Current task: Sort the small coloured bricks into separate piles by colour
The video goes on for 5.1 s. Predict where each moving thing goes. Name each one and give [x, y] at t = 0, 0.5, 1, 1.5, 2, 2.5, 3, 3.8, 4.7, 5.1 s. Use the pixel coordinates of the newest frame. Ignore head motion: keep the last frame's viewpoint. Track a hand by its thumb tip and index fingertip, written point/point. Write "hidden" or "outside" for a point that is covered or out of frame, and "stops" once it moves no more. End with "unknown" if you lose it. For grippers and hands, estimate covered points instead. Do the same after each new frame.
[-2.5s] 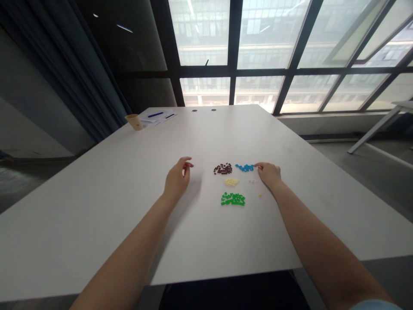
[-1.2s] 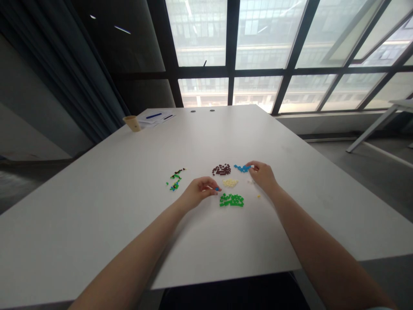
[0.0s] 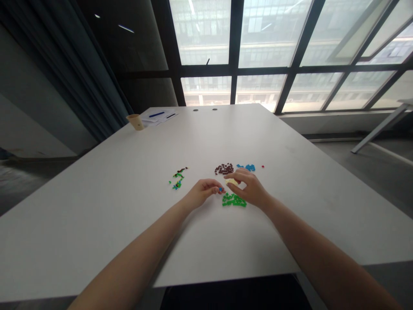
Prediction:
blue brick: [221, 189] [223, 190] [255, 169] [253, 169] hidden hidden hidden hidden hidden hidden
green brick: hidden hidden hidden hidden hidden hidden [212, 181] [224, 186] [230, 208] [230, 208]
left hand: [222, 189]/[223, 191] [224, 191]/[225, 192] [225, 191]/[225, 187] [217, 181]/[219, 181] [176, 188]/[180, 186] [181, 185]/[184, 184] [210, 182]/[215, 179] [221, 188]/[216, 180] [209, 178]/[210, 173] [168, 179]/[170, 178]
right hand: [229, 184]/[225, 180] [223, 192]/[220, 190] [256, 169]/[256, 167] [256, 170]/[253, 167] [251, 169]/[260, 176] [247, 171]/[255, 179] [239, 175]/[251, 182] [228, 189]/[226, 187] [232, 200]/[236, 201] [242, 177]/[252, 183]

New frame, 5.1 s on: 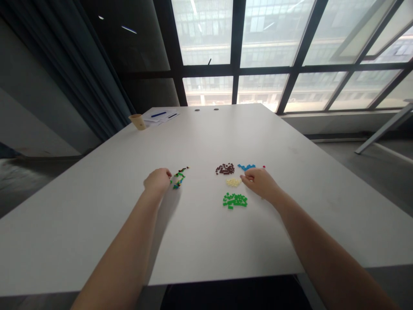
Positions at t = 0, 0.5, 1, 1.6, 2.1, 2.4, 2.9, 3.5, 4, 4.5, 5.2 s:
small green brick: [171, 182] [188, 177] [205, 173] [222, 183] [222, 185] [224, 186] [235, 207] stops
long green brick: hidden hidden hidden hidden hidden hidden hidden [182, 175] [182, 175] [182, 176] [207, 172]
left hand: [170, 178]/[172, 177] [171, 182]/[172, 180] [204, 173]/[204, 175] [219, 185]/[222, 185] [220, 186]/[222, 187] [221, 187]/[223, 189] [219, 185]/[220, 186] [172, 174]/[176, 171] [178, 176]/[180, 175] [181, 175]/[182, 175] [206, 176]/[210, 173]
right hand: [243, 176]/[253, 182] [242, 177]/[254, 182] [243, 172]/[252, 179] [228, 185]/[225, 183] [227, 188]/[223, 187] [227, 189]/[225, 190] [240, 206]/[237, 209] [241, 181]/[248, 185] [241, 181]/[248, 186] [240, 182]/[248, 186] [238, 178]/[244, 184]

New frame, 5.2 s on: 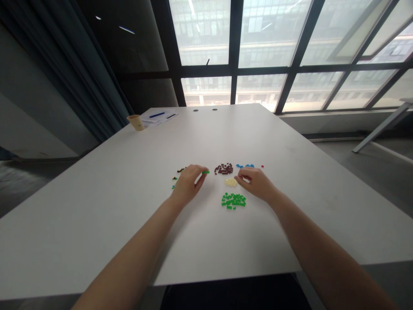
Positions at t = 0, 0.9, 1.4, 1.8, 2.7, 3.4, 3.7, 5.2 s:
long green brick: [206, 172] [226, 187] [240, 198] [242, 210] stops
long brown brick: [182, 169] [182, 169] [182, 169] [182, 169] [182, 169] [183, 168] [204, 171] [223, 179]
left hand: [205, 176]/[209, 173] [222, 191]/[223, 186] [220, 189]/[220, 185] [219, 188]/[222, 187] [174, 168]/[177, 165] [184, 167]/[186, 166] [204, 172]/[204, 169] [210, 178]/[210, 171]
right hand: [237, 177]/[243, 184] [231, 190]/[230, 189] [238, 199]/[237, 198] [249, 211]/[247, 209] [238, 181]/[246, 186] [239, 179]/[246, 183] [238, 179]/[245, 183] [228, 179]/[226, 180]

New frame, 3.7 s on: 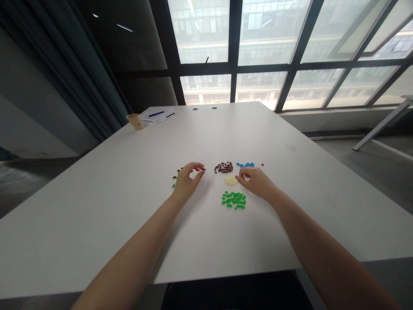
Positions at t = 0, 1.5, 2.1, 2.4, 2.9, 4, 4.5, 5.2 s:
long brown brick: [203, 170] [223, 177] [213, 165] hidden hidden hidden hidden hidden
left hand: [204, 171]/[203, 168] [209, 177]/[209, 170] [202, 175]/[203, 168] [196, 170]/[197, 165] [179, 171]/[179, 171] [221, 184]/[220, 183] [221, 185]/[221, 185] [219, 181]/[218, 181]
right hand: [238, 177]/[245, 182] [228, 177]/[226, 178] [217, 162]/[216, 164] [222, 160]/[219, 160] [244, 173]/[242, 174] [234, 178]/[231, 179] [228, 186]/[227, 182] [229, 183]/[227, 182]

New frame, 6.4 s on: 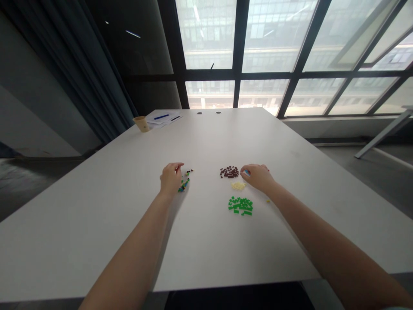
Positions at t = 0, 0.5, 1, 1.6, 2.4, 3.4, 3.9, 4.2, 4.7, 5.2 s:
small brown brick: [192, 171] hidden hidden [209, 174] [228, 190] hidden hidden hidden hidden hidden
left hand: [181, 167]/[186, 165] [192, 174]/[194, 175] [190, 174]/[195, 174] [206, 174]/[206, 169] [228, 190]/[226, 184] [182, 170]/[187, 167] [192, 175]/[197, 176] [200, 174]/[203, 174] [224, 185]/[223, 181] [229, 189]/[226, 181]
right hand: [243, 172]/[241, 174] [248, 180]/[246, 182] [250, 180]/[247, 181] [248, 182]/[246, 183] [229, 192]/[227, 192] [252, 176]/[247, 175] [260, 176]/[253, 173] [261, 177]/[253, 175] [255, 180]/[247, 178] [237, 192]/[233, 189]

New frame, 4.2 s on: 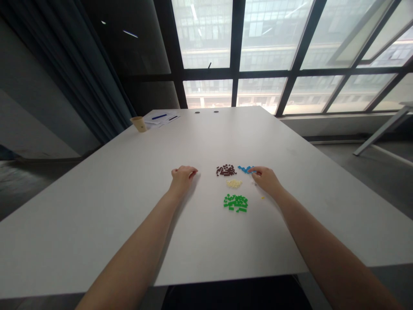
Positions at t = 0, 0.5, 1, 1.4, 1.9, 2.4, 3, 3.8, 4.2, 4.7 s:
pale yellow brick: hidden [221, 182] [224, 186] [226, 187] [241, 185] [241, 186] hidden hidden hidden hidden
left hand: [195, 173]/[198, 173] [217, 183]/[216, 178] [222, 186]/[219, 178] [224, 186]/[219, 179] [221, 183]/[218, 175] [178, 167]/[182, 163] [183, 174]/[183, 175] [221, 182]/[221, 186] [224, 185]/[223, 189] [225, 186]/[224, 191]
right hand: [255, 174]/[248, 172] [250, 177]/[241, 176] [230, 190]/[226, 186] [230, 188]/[228, 188] [242, 186]/[242, 184] [247, 176]/[247, 179] [245, 179]/[245, 182] [243, 179]/[242, 183] [239, 181]/[237, 183] [231, 187]/[227, 185]

